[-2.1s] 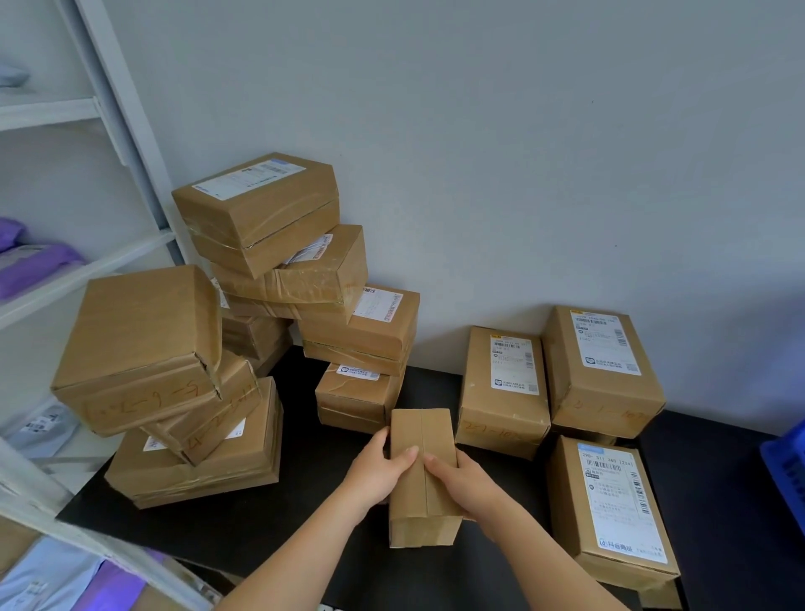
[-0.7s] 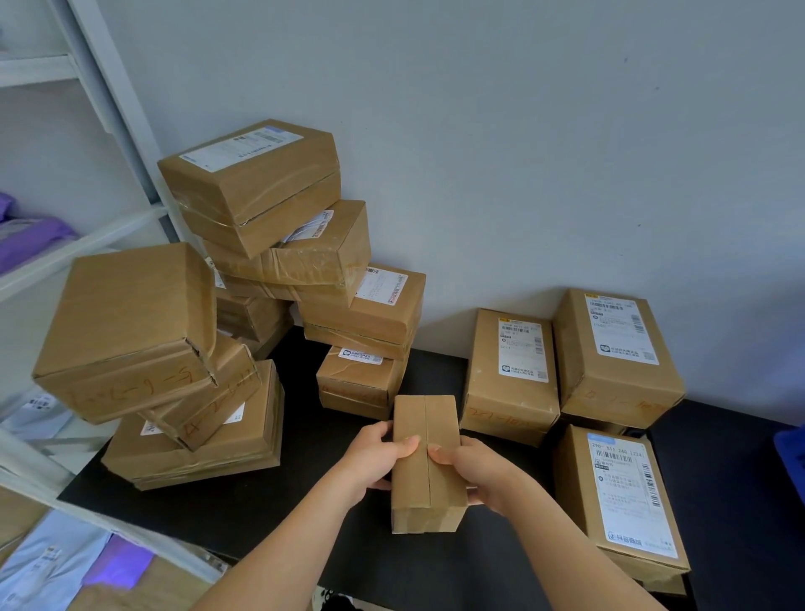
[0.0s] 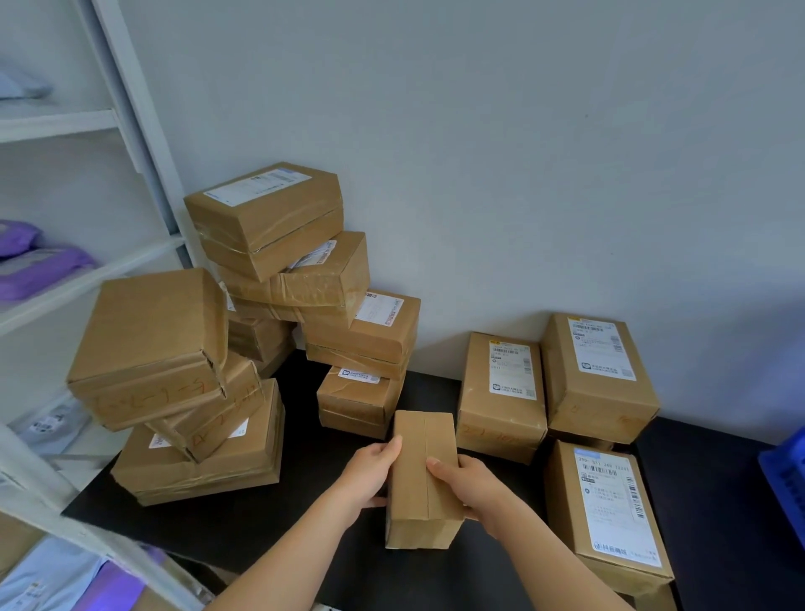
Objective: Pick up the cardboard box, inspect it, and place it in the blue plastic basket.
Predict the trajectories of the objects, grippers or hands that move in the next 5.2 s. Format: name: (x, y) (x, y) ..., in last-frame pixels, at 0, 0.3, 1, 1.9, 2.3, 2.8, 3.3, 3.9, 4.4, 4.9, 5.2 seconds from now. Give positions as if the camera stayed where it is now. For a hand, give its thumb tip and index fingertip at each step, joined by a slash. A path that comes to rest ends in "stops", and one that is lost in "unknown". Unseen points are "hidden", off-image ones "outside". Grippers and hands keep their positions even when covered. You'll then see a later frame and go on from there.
small cardboard box with red-marked label: (424, 480) (425, 472) (425, 467) (425, 471) (426, 472) (425, 472) (425, 471) (424, 451) (430, 452) (434, 472) (432, 472)
left hand: (399, 433)/(395, 440) (391, 418)/(395, 431) (412, 413)/(390, 413) (418, 434)/(401, 420) (417, 433)/(400, 418) (419, 429)/(398, 424) (393, 525)/(389, 465) (415, 448)/(399, 441) (397, 409)/(403, 446) (402, 410)/(398, 470) (417, 429)/(394, 429)
right hand: (423, 459)/(436, 459) (427, 445)/(439, 448) (447, 418)/(458, 430) (427, 434)/(447, 426) (427, 435)/(447, 426) (433, 439)/(448, 435) (448, 532)/(450, 478) (437, 534)/(452, 447) (439, 483)/(455, 437) (448, 440)/(459, 437) (436, 436)/(453, 426)

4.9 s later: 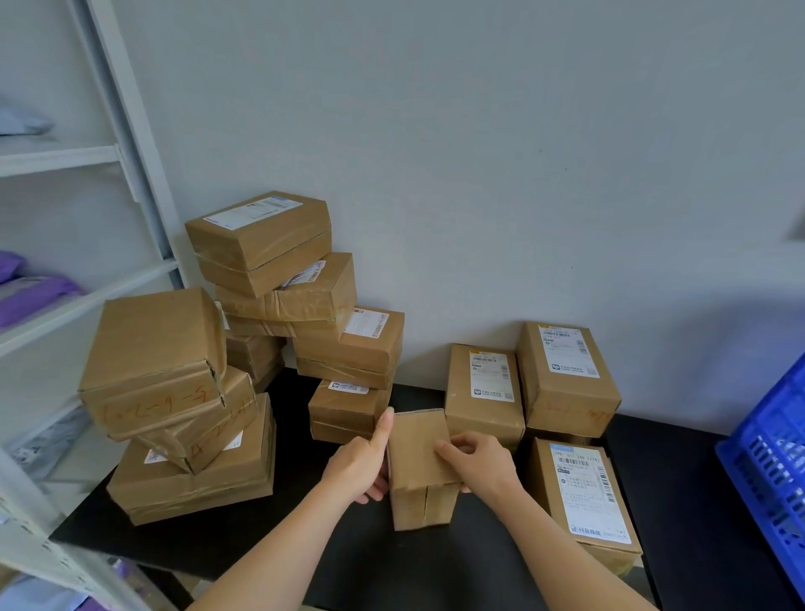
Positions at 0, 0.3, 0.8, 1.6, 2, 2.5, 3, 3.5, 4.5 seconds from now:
small cardboard box with red-marked label: (423, 469) (420, 470) (420, 465) (418, 466) (424, 470) (409, 476) (406, 451) (424, 456) (511, 428)
left hand: (391, 411)/(389, 470) (405, 431)/(383, 434) (412, 430)/(398, 416) (408, 433)/(392, 423) (386, 411)/(388, 428) (362, 429)/(368, 427) (368, 428)/(365, 424) (393, 426)/(389, 434) (488, 444)/(472, 446)
right hand: (434, 438)/(444, 437) (423, 436)/(438, 429) (421, 441)/(434, 436) (422, 440)/(431, 438) (441, 433)/(441, 404) (394, 468)/(429, 404) (435, 426)/(468, 401) (468, 433)/(480, 424) (532, 431)/(549, 436)

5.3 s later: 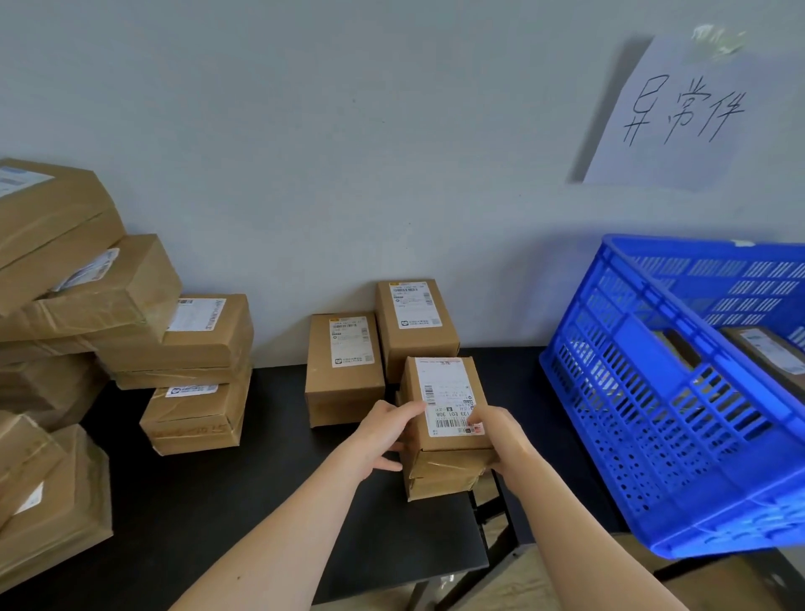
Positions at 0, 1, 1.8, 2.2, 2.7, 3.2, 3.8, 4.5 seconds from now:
small cardboard box with red-marked label: (447, 411) (427, 406) stops
taped cardboard box with blue-marked label: (48, 231) (48, 231) (48, 231) (32, 237) (63, 244) (75, 215) (228, 227) (317, 366)
left hand: (426, 401)/(406, 409) (325, 307)/(328, 310) outside outside outside outside (118, 179)/(113, 185) (248, 337)/(247, 333)
right hand: (465, 420)/(474, 410) (376, 302)/(363, 295) (85, 261)/(79, 240) outside/(41, 211) outside/(31, 224) outside/(27, 181) (174, 203)/(220, 207) (282, 340)/(334, 343)

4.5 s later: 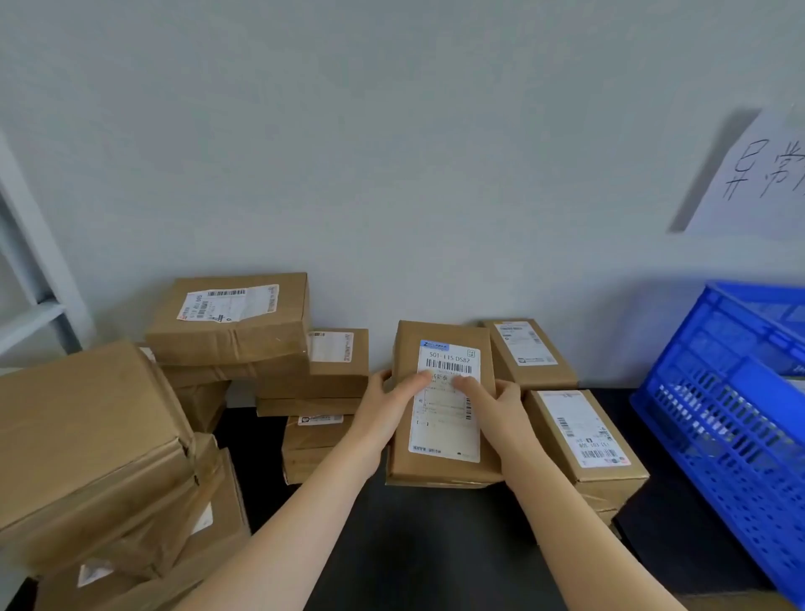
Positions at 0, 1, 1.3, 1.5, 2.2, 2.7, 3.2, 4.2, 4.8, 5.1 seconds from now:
taped cardboard box with blue-marked label: (443, 403) (401, 504) (400, 525) (403, 529) (403, 528) (402, 529) (403, 523) (405, 513) stops
left hand: (431, 371)/(404, 368) (390, 451)/(372, 462) (394, 470)/(367, 484) (402, 485)/(366, 482) (397, 488)/(366, 481) (395, 490)/(370, 491) (378, 461)/(365, 476) (397, 470)/(362, 454) (396, 477)/(365, 461) (395, 479)/(366, 469)
right hand: (455, 375)/(486, 380) (408, 467)/(434, 455) (409, 479)/(431, 473) (404, 482)/(432, 473) (402, 489)/(427, 478) (403, 486)/(425, 479) (411, 490)/(425, 488) (407, 467)/(416, 470) (399, 470)/(420, 467) (399, 471)/(420, 467)

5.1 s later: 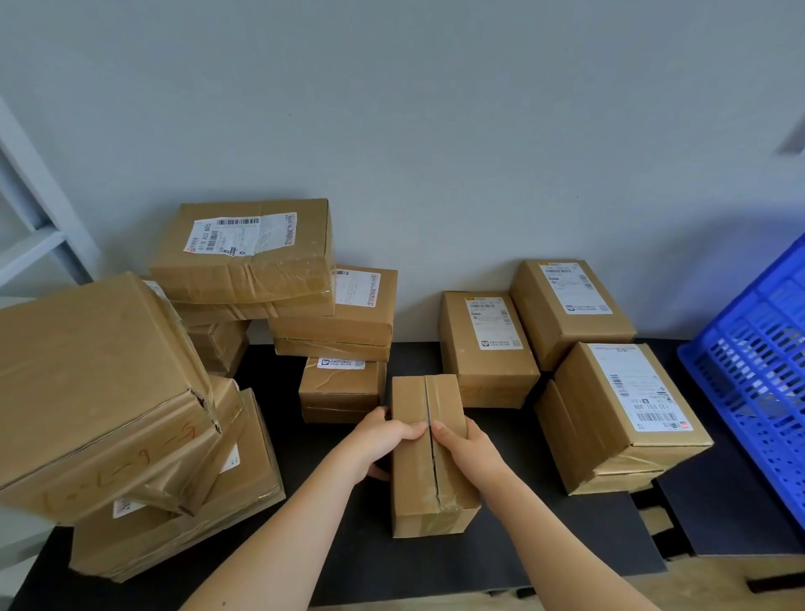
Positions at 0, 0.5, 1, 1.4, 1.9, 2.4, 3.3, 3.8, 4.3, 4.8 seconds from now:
taped cardboard box with blue-marked label: (433, 455) (432, 456) (432, 458) (425, 458) (427, 461) (427, 464) (436, 474) stops
left hand: (424, 423)/(393, 410) (425, 423)/(395, 410) (388, 400)/(383, 412) (369, 414)/(366, 410) (380, 425)/(361, 420) (408, 418)/(380, 426) (428, 443)/(386, 430) (428, 447)/(389, 433) stops
right hand: (430, 418)/(450, 413) (430, 417)/(451, 411) (428, 416)/(467, 384) (373, 439)/(434, 377) (398, 444)/(451, 385) (439, 442)/(468, 407) (434, 449)/(456, 437) stops

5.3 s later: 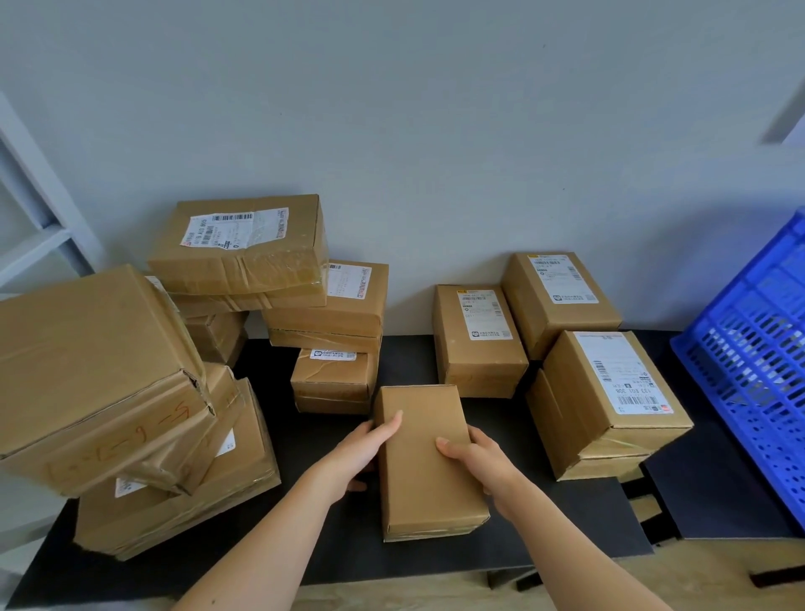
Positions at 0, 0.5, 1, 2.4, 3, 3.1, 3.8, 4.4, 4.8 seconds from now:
taped cardboard box with blue-marked label: (428, 462) (437, 470) (427, 467) (432, 464) (430, 463) (430, 462) (434, 458) (437, 436) (440, 429)
left hand: (408, 408)/(382, 419) (427, 421)/(382, 424) (423, 422)/(371, 416) (429, 443)/(394, 423) (429, 446)/(393, 426) (428, 446)/(394, 426) (433, 440)/(395, 420) (380, 374)/(385, 391) (426, 386)/(392, 385)
right hand: (434, 441)/(456, 427) (444, 447)/(456, 438) (450, 450)/(469, 430) (431, 449)/(444, 434) (432, 458)/(442, 441) (432, 459)/(441, 441) (439, 455)/(440, 431) (481, 391)/(471, 396) (466, 393)/(471, 385)

